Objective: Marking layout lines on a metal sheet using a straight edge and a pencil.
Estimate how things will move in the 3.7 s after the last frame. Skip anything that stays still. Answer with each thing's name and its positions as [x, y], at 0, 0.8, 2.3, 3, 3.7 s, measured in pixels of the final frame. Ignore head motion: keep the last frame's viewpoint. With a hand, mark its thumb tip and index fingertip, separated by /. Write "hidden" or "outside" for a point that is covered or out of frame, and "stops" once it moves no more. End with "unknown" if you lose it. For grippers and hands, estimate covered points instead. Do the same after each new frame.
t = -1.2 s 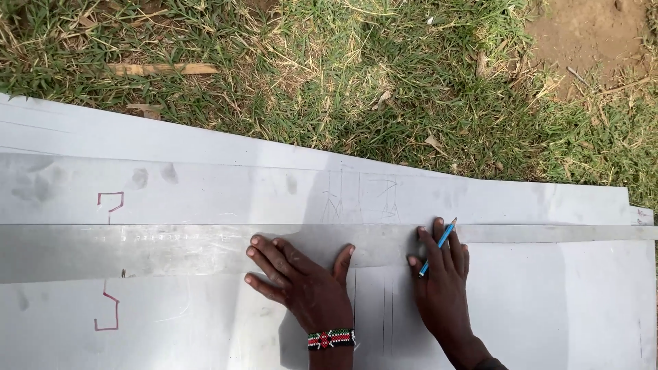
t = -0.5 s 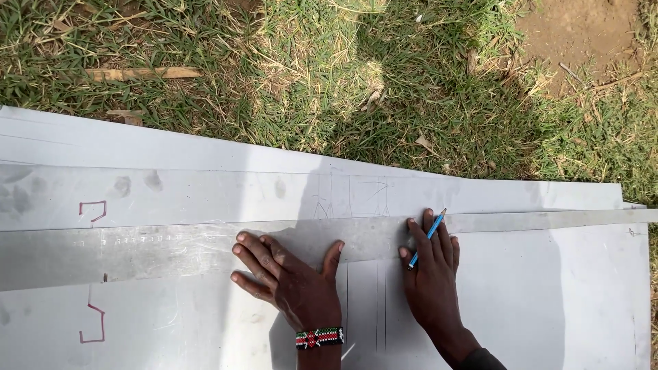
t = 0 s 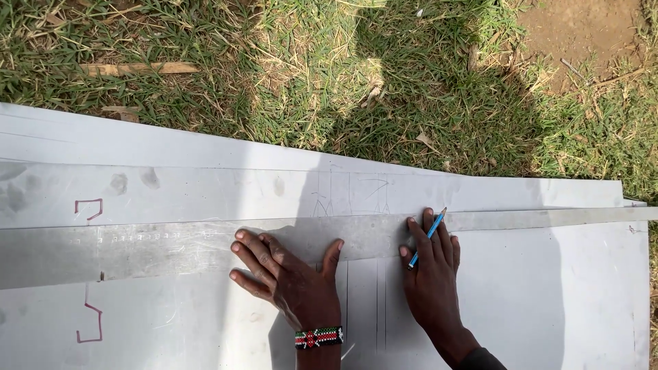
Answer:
long metal straight edge: [248, 245] [258, 245] [268, 241] [255, 246] [253, 246]
blue pencil: [428, 237] [398, 247] [408, 255] [393, 251] [390, 250]
left hand: [342, 240]/[263, 236] [340, 240]/[263, 236] [64, 269]/outside [65, 271]/outside [62, 270]/outside
right hand: [410, 251]/[410, 222] [392, 264]/[382, 229] [390, 258]/[400, 228] [378, 267]/[379, 234] [376, 266]/[376, 232]

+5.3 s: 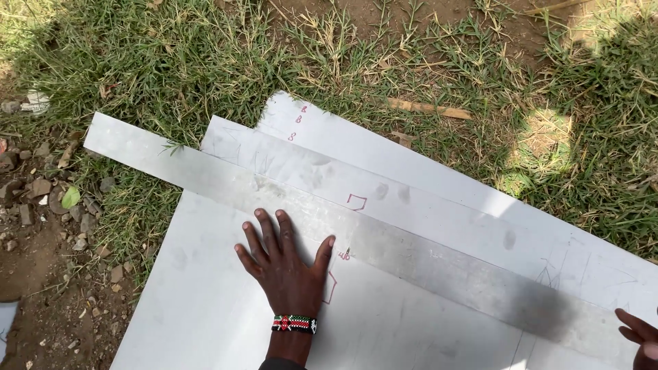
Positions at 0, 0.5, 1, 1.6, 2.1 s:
long metal straight edge: [481, 285] [417, 295] [391, 303] [398, 302] [410, 285]
blue pencil: hidden [219, 142] [191, 140] [196, 141] [287, 169]
left hand: [333, 237]/[279, 209] [321, 235]/[262, 211] stops
right hand: [640, 330]/[634, 286] [209, 144]/[216, 153] [180, 143]/[194, 147] [191, 147]/[206, 151] [280, 179]/[302, 183]

